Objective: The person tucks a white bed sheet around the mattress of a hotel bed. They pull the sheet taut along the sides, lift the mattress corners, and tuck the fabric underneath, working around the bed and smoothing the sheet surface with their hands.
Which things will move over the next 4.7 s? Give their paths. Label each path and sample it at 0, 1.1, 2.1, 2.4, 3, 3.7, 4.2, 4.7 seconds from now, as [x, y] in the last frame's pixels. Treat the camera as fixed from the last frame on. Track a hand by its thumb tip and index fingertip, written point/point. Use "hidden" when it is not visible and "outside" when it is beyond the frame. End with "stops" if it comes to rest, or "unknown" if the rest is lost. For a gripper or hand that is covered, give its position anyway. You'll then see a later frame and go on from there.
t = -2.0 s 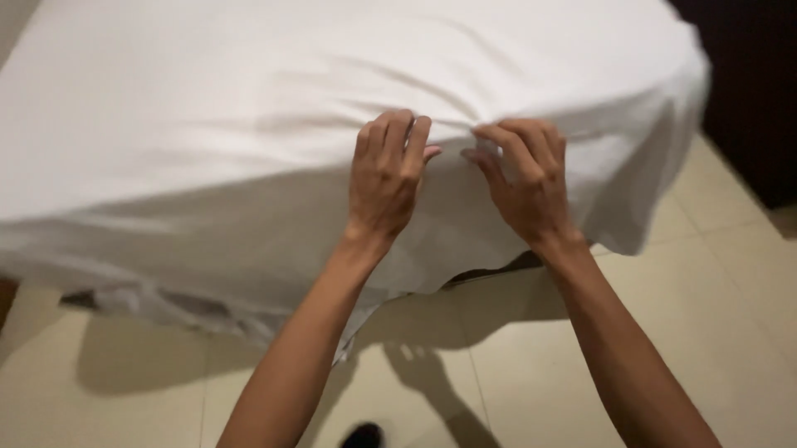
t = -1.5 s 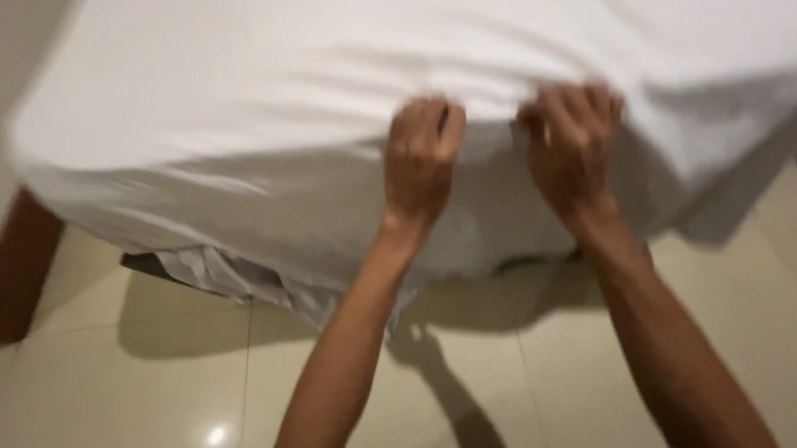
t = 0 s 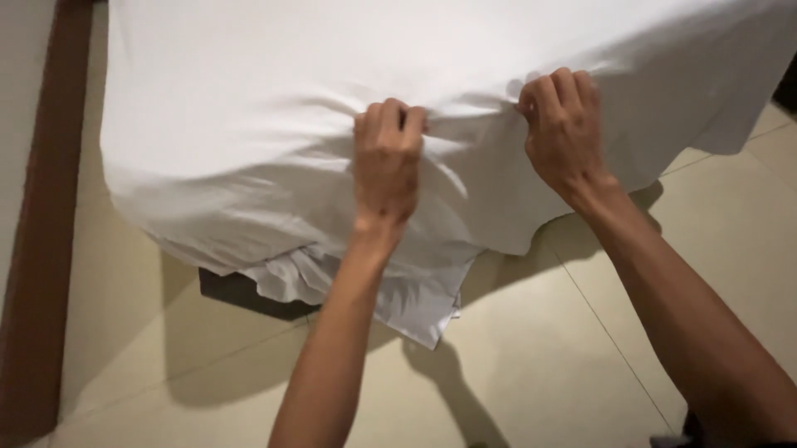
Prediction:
white bed sheet: [411, 106] [443, 101] [438, 71] [381, 96] [426, 73] [421, 67] [429, 65] [427, 63]
left hand: [413, 124]/[415, 122] [370, 132]/[368, 128] [460, 100]/[497, 15] [540, 99]/[545, 5] [611, 26]/[627, 9] [623, 17]/[653, 4] [554, 60]/outside [614, 36]/[614, 22]
right hand: [527, 103]/[527, 108] [421, 153]/[431, 147] [578, 88]/outside [593, 72]/outside outside [738, 21]/[733, 15] [653, 54]/outside [627, 53]/[648, 4]

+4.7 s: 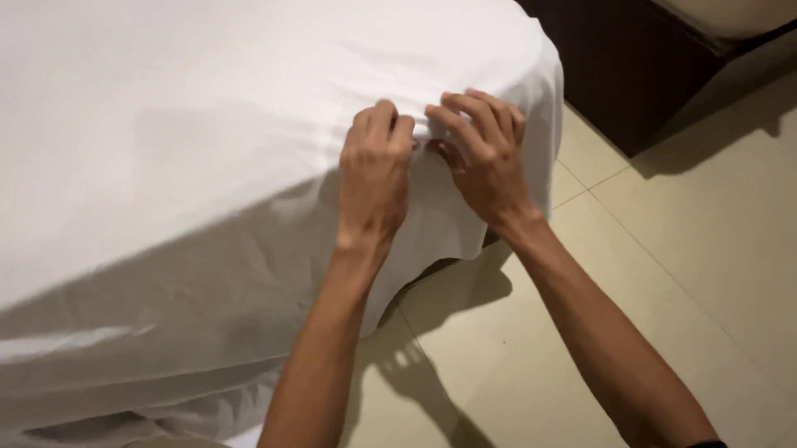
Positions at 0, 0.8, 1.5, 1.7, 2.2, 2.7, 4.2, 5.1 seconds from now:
white bed sheet: [224, 180] [155, 213] [102, 196] [111, 180] [150, 167] [282, 149] [301, 137] [267, 149]
left hand: [412, 138]/[407, 127] [376, 143]/[379, 132] [346, 168]/[344, 93] [356, 174]/[352, 106] [410, 189]/[376, 79] [479, 80]/[457, 13] [506, 91]/[481, 63] [483, 73]/[484, 70]
right hand: [433, 148]/[431, 110] [438, 131]/[441, 141] [368, 139]/[363, 102] [375, 132]/[372, 102] [405, 98]/[404, 52] [501, 47]/[481, 22] [496, 96]/[513, 52] [515, 77]/[519, 69]

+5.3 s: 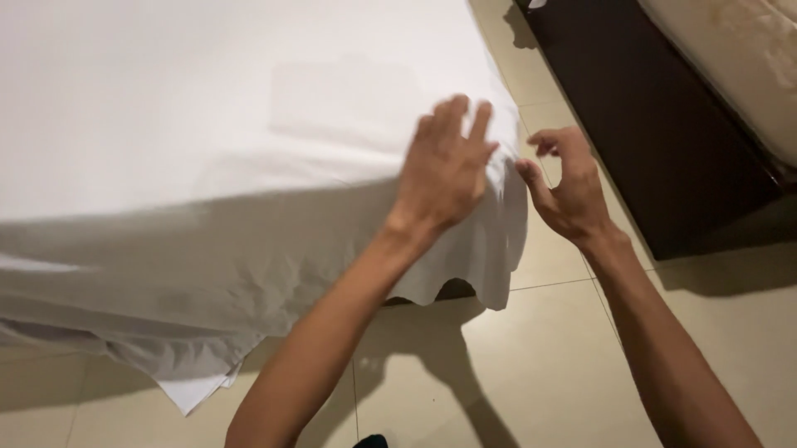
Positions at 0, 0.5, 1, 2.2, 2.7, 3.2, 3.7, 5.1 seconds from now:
white bed sheet: [249, 168] [231, 135] [213, 74] [309, 126] [317, 118] [287, 58] [272, 50] [389, 61]
left hand: [491, 144]/[480, 111] [484, 145]/[452, 85] [426, 109]/[396, 66] [488, 88]/[447, 52] [512, 103]/[493, 38] [481, 57]/[439, 16] [468, 55]/[431, 17] [474, 7]/outside
right hand: [516, 165]/[536, 143] [503, 130]/[503, 94] [438, 107]/[454, 69] [504, 68]/[491, 34] [521, 91]/[529, 42] [519, 61]/[525, 13] [478, 36]/[445, 10] [463, 26]/[465, 6]

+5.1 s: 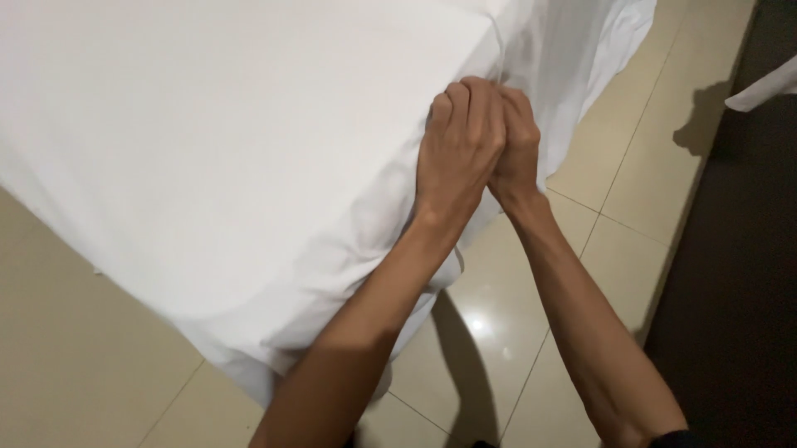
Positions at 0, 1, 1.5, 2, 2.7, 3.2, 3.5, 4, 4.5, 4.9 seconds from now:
white bed sheet: [286, 137] [283, 143] [257, 146] [133, 169] outside [29, 249] [65, 236] [42, 279] [55, 252] [46, 251]
left hand: [459, 113]/[465, 96] [490, 139]/[496, 142] [450, 162]/[453, 124] [332, 297]/[338, 230] [196, 392]/[208, 352] [293, 324]/[289, 309] [322, 331]/[330, 321] [251, 380]/[215, 349] [293, 387]/[277, 353] [274, 365]/[280, 352]
right hand: [461, 121]/[475, 97] [505, 143]/[506, 126] [457, 161]/[478, 129] [433, 170]/[414, 140] [271, 383]/[247, 343] [333, 309]/[331, 308] [371, 308]/[368, 298] [331, 345]/[345, 339] [390, 322]/[371, 323] [386, 327]/[374, 330]

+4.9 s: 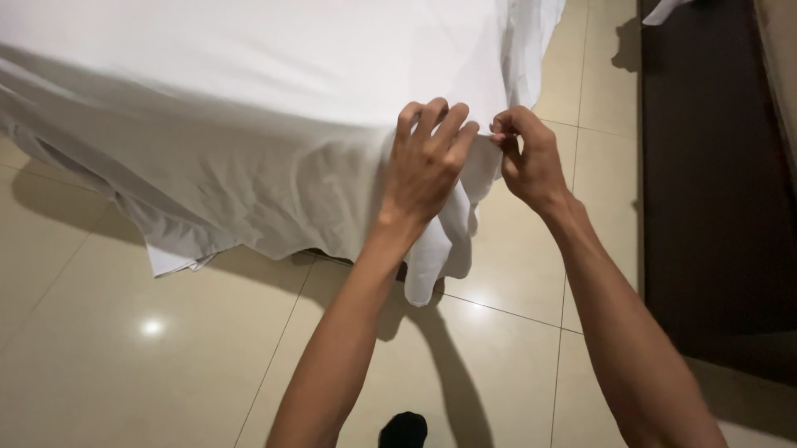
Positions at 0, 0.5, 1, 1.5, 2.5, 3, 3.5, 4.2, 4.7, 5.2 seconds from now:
white bed sheet: [274, 112] [263, 113] [287, 99] [289, 103] [300, 99] [286, 83] [284, 96] [220, 69] [158, 74] [248, 38]
left hand: [460, 139]/[467, 122] [477, 146]/[484, 99] [475, 163]/[478, 114] [499, 138]/[492, 138] [503, 149]/[534, 86] [474, 153]/[463, 112] [472, 157]/[458, 114] [434, 151]/[408, 98] [381, 141]/[348, 81] [444, 107]/[412, 61]
right hand: [502, 136]/[500, 131] [503, 128]/[516, 104] [464, 130]/[472, 114] [525, 141]/[518, 124] [533, 144]/[534, 117] [478, 147]/[481, 117] [478, 138]/[487, 130] [482, 123]/[491, 123] [375, 63]/[423, 25] [454, 1]/outside

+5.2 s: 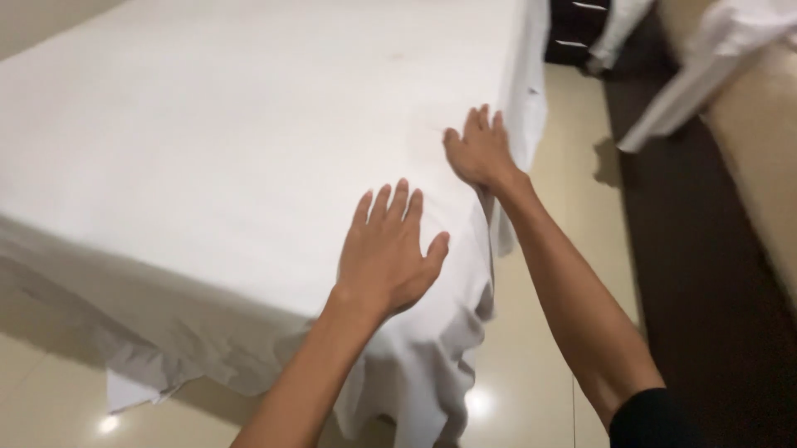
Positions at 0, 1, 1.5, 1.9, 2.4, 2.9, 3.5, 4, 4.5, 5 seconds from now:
white bed sheet: [268, 180] [317, 75] [306, 31] [306, 31] [306, 31] [306, 31] [306, 31] [306, 31] [301, 36] [295, 36]
left hand: [444, 238]/[413, 191] [452, 103]/[436, 77] [452, 89]/[425, 61] [455, 95]/[428, 67] [457, 92]/[430, 66] [457, 94]/[430, 70] [458, 92]/[432, 66] [459, 89]/[433, 65] [463, 95]/[435, 67] [471, 100]/[452, 66]
right hand: [448, 131]/[478, 109] [445, 83]/[466, 64] [446, 63]/[444, 40] [450, 68]/[446, 46] [450, 67]/[447, 46] [449, 69]/[447, 49] [450, 67]/[449, 47] [452, 66]/[451, 46] [452, 68]/[457, 46] [467, 72]/[465, 57]

